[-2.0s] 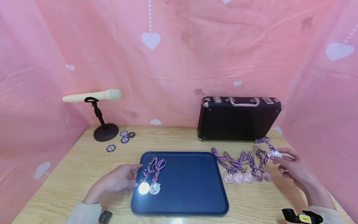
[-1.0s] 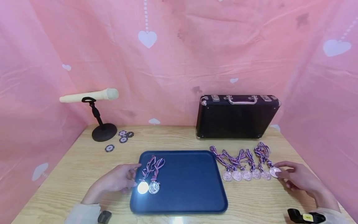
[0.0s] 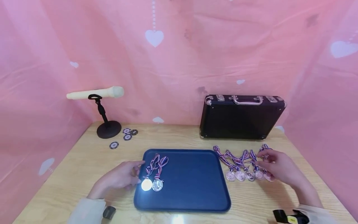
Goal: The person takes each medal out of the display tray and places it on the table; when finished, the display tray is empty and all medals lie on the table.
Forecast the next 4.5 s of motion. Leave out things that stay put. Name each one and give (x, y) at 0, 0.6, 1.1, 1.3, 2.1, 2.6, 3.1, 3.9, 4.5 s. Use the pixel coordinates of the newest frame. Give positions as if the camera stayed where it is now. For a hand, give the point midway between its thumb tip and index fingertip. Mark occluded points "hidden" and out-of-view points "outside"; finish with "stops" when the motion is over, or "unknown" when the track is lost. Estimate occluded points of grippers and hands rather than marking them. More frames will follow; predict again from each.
silver medal with striped ribbon: (157, 185) (157, 185) (157, 185) (158, 184) (163, 179) (168, 173) (184, 163) (275, 158) (288, 170)
right hand: (260, 161) (179, 174) (164, 186) (163, 187) (169, 184) (170, 175) (187, 163) (276, 158) (292, 169)

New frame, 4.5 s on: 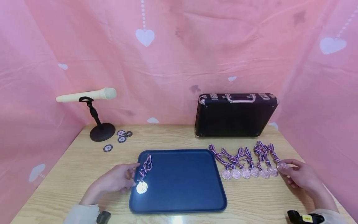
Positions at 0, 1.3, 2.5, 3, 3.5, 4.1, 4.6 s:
silver medal with striped ribbon: (142, 187) (142, 187) (142, 187) (142, 186) (156, 179) (179, 165) (206, 159)
right hand: (287, 165) (288, 169) (163, 172) (148, 188) (160, 181) (181, 165) (208, 159)

